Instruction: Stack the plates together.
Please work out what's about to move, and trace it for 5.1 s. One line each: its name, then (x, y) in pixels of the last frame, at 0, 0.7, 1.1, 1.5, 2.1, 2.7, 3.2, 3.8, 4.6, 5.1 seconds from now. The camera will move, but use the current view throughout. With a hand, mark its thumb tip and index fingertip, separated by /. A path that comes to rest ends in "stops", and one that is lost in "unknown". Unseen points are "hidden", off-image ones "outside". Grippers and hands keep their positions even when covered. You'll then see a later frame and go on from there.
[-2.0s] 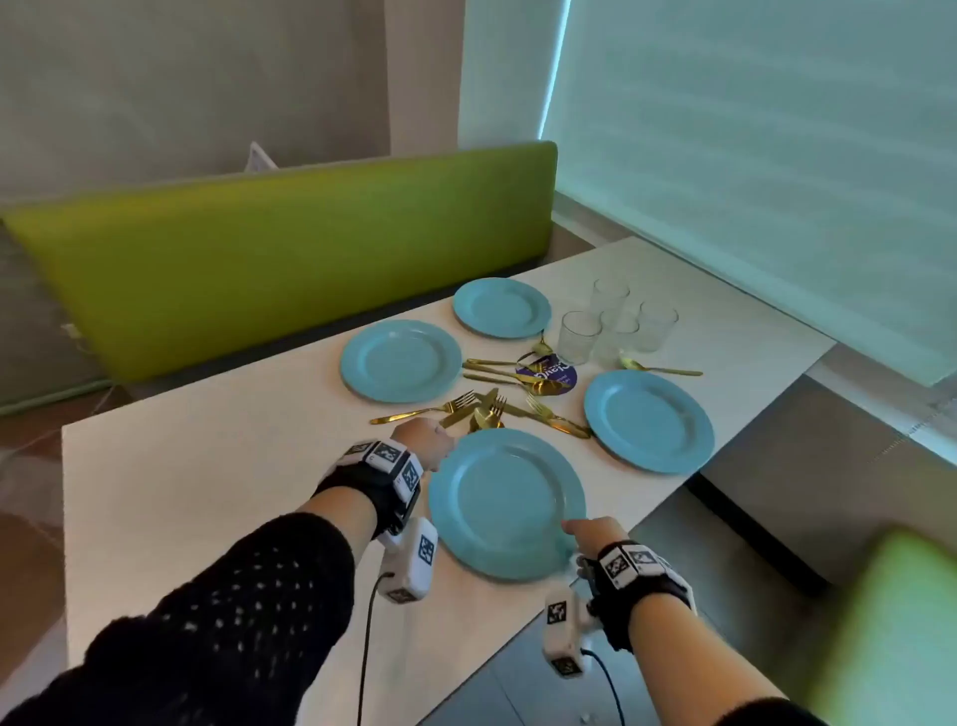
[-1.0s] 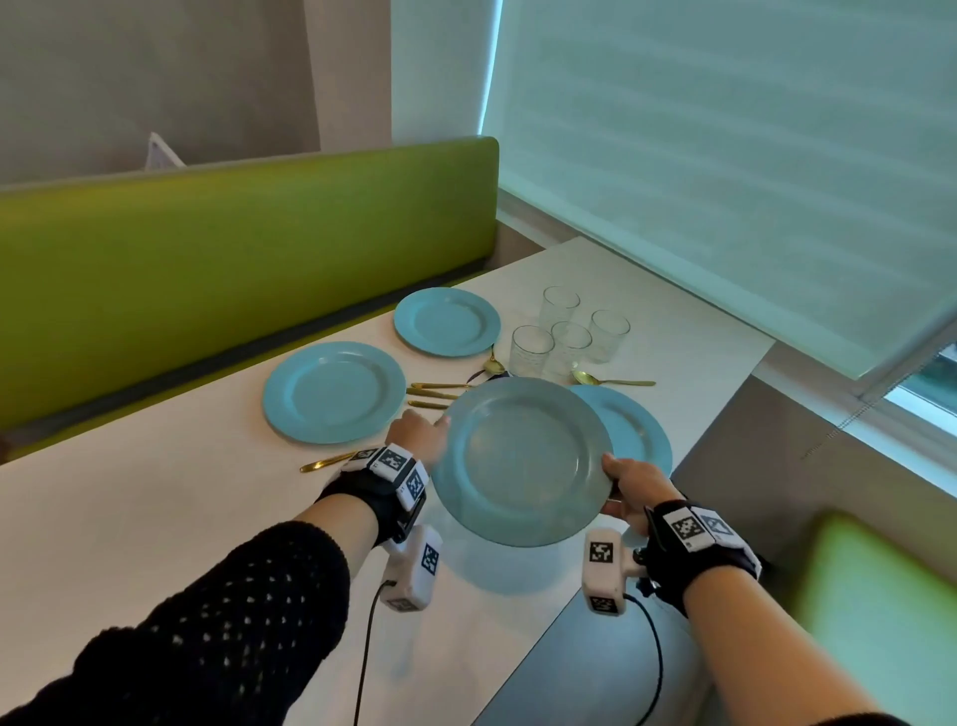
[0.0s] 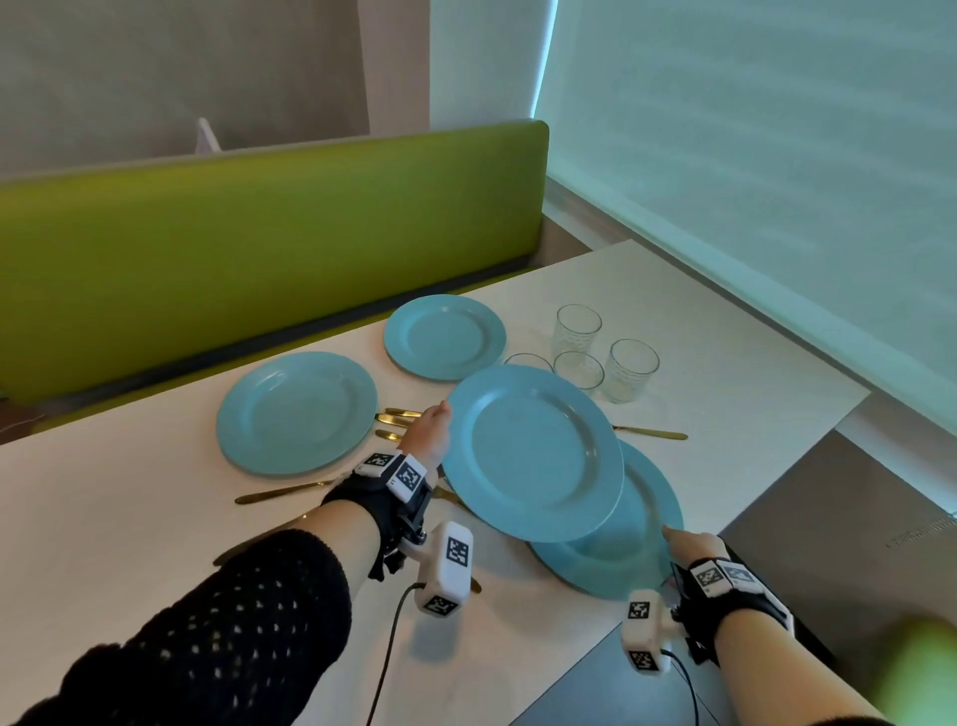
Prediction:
light blue plate: (532, 452) (510, 493) (418, 501) (390, 474) (415, 426) (348, 379) (318, 379) (289, 355) (292, 358) (302, 352)
light blue plate: (616, 524) (629, 524) (476, 560) hidden hidden hidden hidden hidden hidden hidden
light blue plate: (296, 412) (296, 412) (296, 412) (296, 412) (295, 412) (282, 398) hidden hidden hidden hidden
left hand: (449, 396)/(454, 411) (398, 419)/(419, 439) (297, 434)/(319, 435) (282, 426)/(311, 443) (230, 428)/(229, 446) (209, 377)/(233, 378) (215, 373)/(244, 377) (188, 345)/(223, 354) (192, 349)/(221, 358) (197, 340)/(230, 350)
right hand: (658, 533)/(670, 552) (700, 525)/(690, 546) (563, 536)/(553, 542) (495, 449)/(474, 459) (493, 387)/(469, 405) (432, 335)/(415, 352) (417, 347)/(409, 367) (436, 353)/(447, 355) unknown

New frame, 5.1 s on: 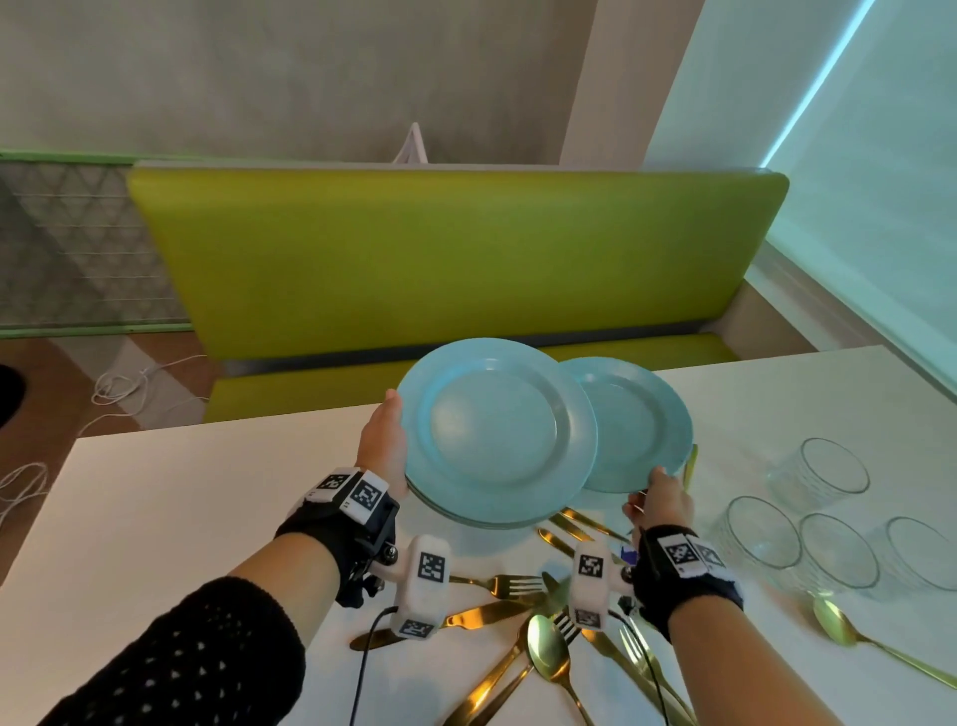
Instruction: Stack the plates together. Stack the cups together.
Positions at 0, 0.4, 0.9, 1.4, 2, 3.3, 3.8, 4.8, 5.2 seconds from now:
light blue plate: (496, 430) (486, 482) (403, 574) (287, 601) (254, 589) (214, 523) (207, 504) stops
light blue plate: (625, 424) (542, 556) hidden hidden hidden hidden hidden hidden hidden
left hand: (395, 388)/(417, 399) (358, 434)/(393, 448) (227, 540)/(253, 563) (114, 591)/(133, 587) (61, 558)/(88, 592) outside/(65, 523) (169, 466)/(159, 465) (762, 588)/(697, 493) (772, 575)/(718, 509)
right hand: (656, 470)/(646, 470) (598, 530)/(589, 520) (485, 626)/(480, 620) (346, 615)/(348, 626) (293, 592)/(305, 592) (233, 489)/(250, 513) (354, 519)/(381, 534) (884, 613)/(870, 606) (804, 605)/(847, 575)

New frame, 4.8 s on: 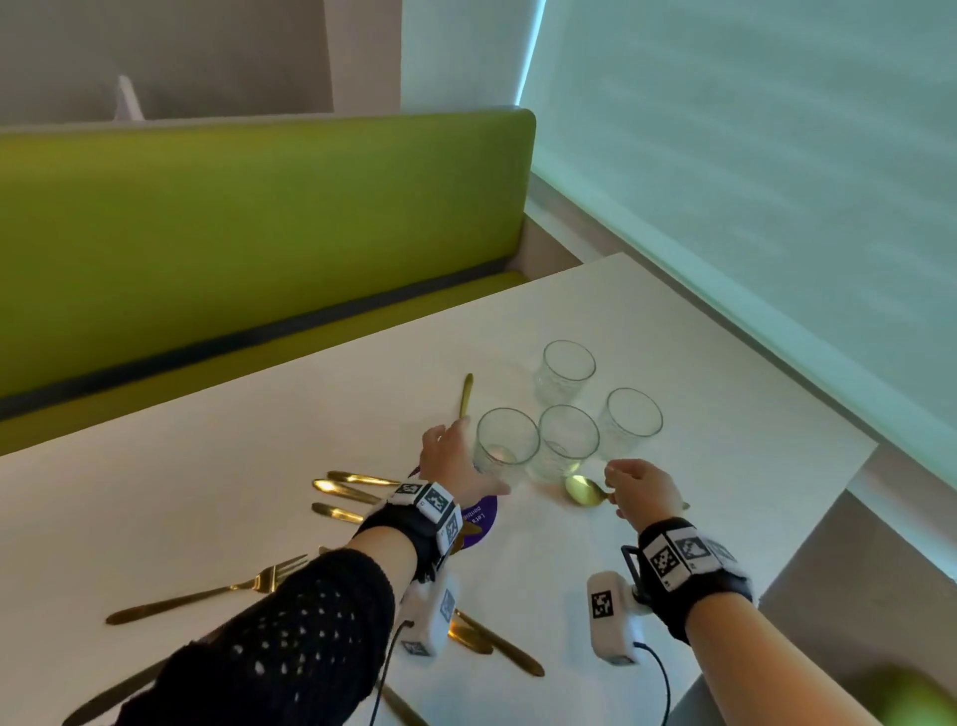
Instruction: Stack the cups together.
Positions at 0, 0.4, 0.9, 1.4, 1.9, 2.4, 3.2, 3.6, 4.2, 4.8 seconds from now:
clear drinking glass: (505, 445) (505, 442) (438, 422) (203, 552) outside outside outside outside outside outside
clear drinking glass: (565, 442) (567, 440) (562, 436) (385, 505) outside outside outside outside outside outside
left hand: (515, 485)/(462, 419) (524, 470)/(482, 427) (470, 451)/(417, 406) (226, 617)/(192, 525) outside outside outside outside outside (275, 478)/(256, 426)
right hand: (606, 471)/(601, 469) (556, 486)/(589, 448) (533, 462)/(574, 433) (355, 546)/(419, 474) outside outside outside outside outside (486, 530)/(549, 481)

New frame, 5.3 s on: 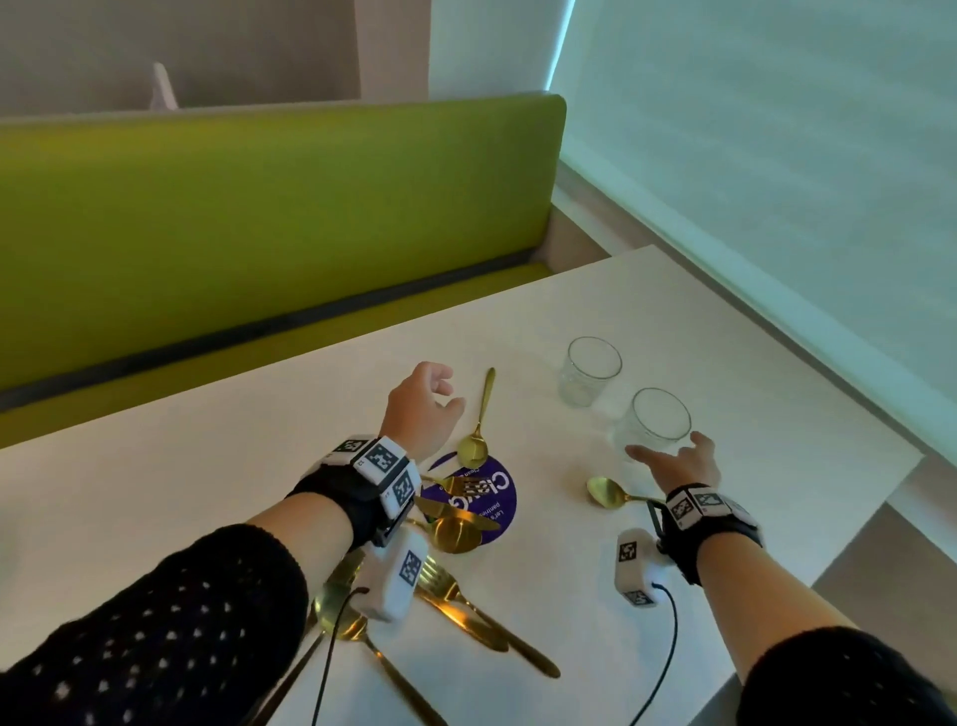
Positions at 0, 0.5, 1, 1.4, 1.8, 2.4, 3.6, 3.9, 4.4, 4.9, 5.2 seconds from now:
clear drinking glass: (655, 422) (650, 421) (544, 390) (490, 381) (475, 372) (443, 368) outside outside outside outside outside
clear drinking glass: (589, 370) (589, 370) (589, 370) (589, 370) (591, 369) (591, 368) outside outside outside outside outside
left hand: (461, 395)/(449, 371) (490, 397)/(475, 373) (555, 445)/(525, 367) (512, 413)/(470, 366) (496, 403)/(455, 363) (467, 401)/(426, 363) outside outside outside outside outside
right hand: (631, 445)/(693, 438) (618, 430)/(665, 422) (519, 422)/(548, 383) (558, 419)/(585, 394) (560, 382)/(617, 377) (561, 377)/(605, 371) outside outside outside outside outside

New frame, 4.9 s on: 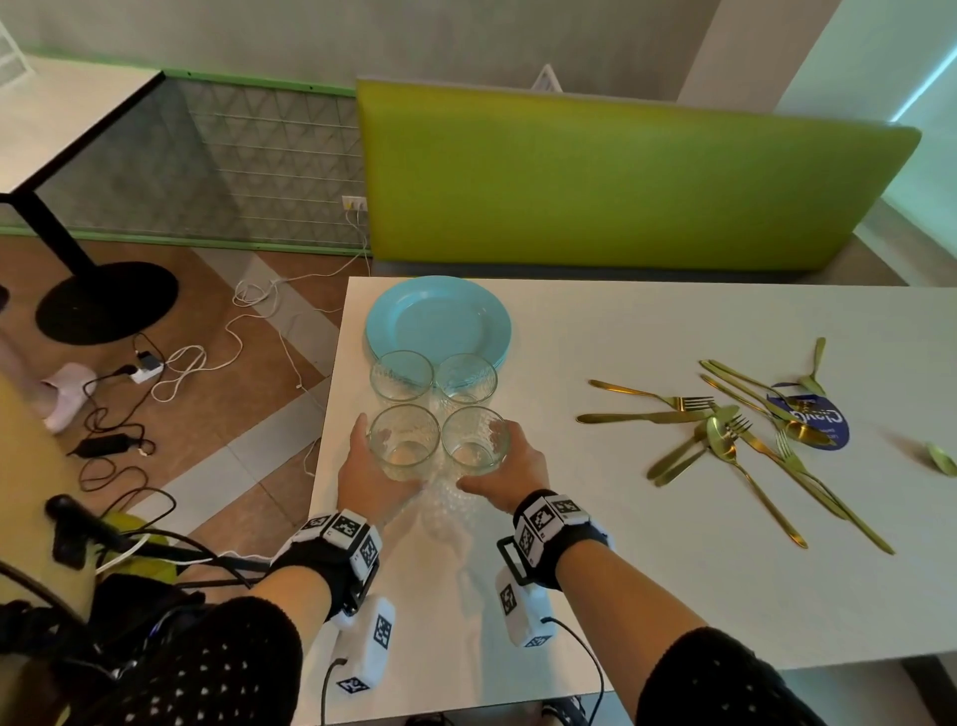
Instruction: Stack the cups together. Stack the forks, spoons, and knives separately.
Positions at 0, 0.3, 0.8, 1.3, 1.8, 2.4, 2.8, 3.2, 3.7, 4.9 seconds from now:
clear drinking glass: (404, 442) (403, 439) (397, 422) stops
gold fork: (653, 394) (653, 394) (653, 394) (653, 394) (665, 397) (664, 371) (663, 352) (664, 362) (655, 366) (699, 372)
gold fork: (700, 454) (700, 454) (700, 454) (700, 454) (700, 454) (700, 454) (690, 462) (697, 462) (710, 423) (703, 374)
left hand: (425, 480)/(362, 416) (424, 477)/(361, 413) (455, 468)/(359, 383) (595, 341)/(591, 315) (656, 394)/(652, 385) (652, 374)/(649, 371) (660, 358)/(657, 360) (661, 368)/(659, 370) (654, 372)/(651, 373) (698, 374)/(699, 382)
right hand: (461, 479)/(492, 425) (456, 481)/(491, 424) (484, 493)/(523, 420) (651, 418)/(680, 381) (816, 447)/(819, 441) (731, 447)/(739, 456) (700, 448)/(705, 465) (702, 453)/(703, 467) (689, 440)/(695, 446) (721, 400)/(728, 402)

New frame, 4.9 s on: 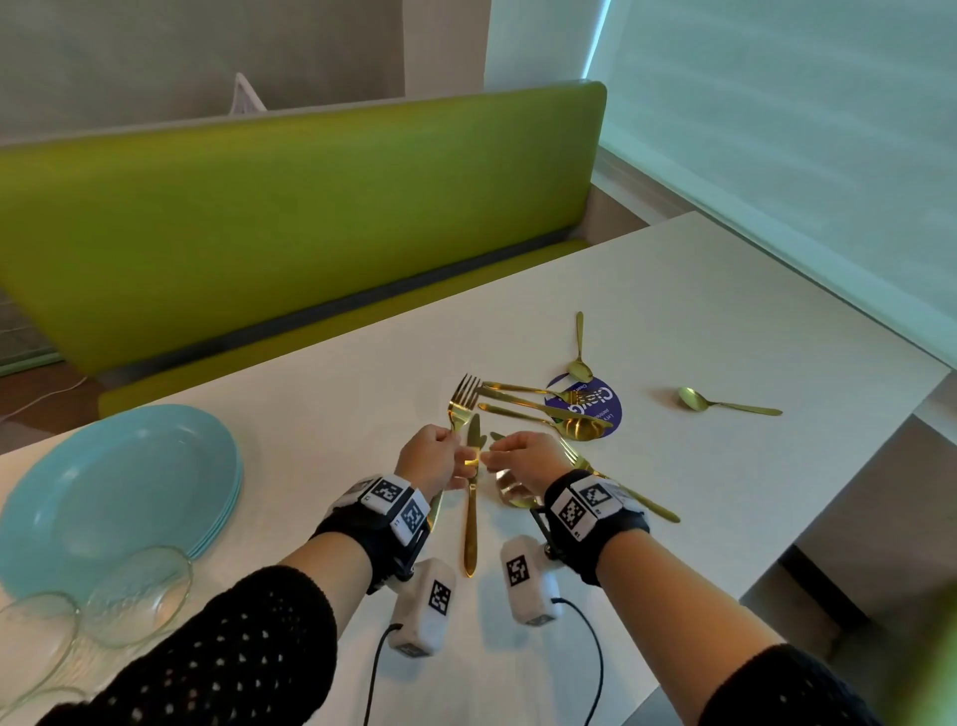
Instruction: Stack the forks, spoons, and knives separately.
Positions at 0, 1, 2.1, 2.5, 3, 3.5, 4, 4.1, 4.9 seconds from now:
gold fork: (456, 427) (476, 404) (463, 390) (441, 389) (446, 375) (470, 468) (487, 460) (485, 458) (441, 452)
gold fork: (621, 488) (581, 422) hidden hidden hidden hidden hidden hidden hidden
gold fork: (535, 391) (535, 391) (535, 391) (527, 390) (504, 396) (480, 460) hidden hidden hidden
gold spoon: (516, 493) (516, 493) (516, 493) (516, 493) (516, 493) (516, 493) (516, 493) (516, 493) (535, 492)
left hand: (455, 429)/(461, 436) (483, 409)/(487, 414) (455, 399)/(472, 405) (433, 393)/(451, 400) (441, 379)/(452, 387) (477, 456)/(499, 454) (482, 482)/(499, 475) (482, 481)/(495, 473) (444, 459)/(457, 465)
right hand: (482, 455)/(489, 455) (585, 418)/(581, 427) (521, 374)/(526, 386) (549, 394)/(545, 394) (513, 373)/(509, 375) (485, 438)/(479, 433) (508, 478)/(500, 462) (532, 463)/(525, 452) (556, 500)/(548, 506)

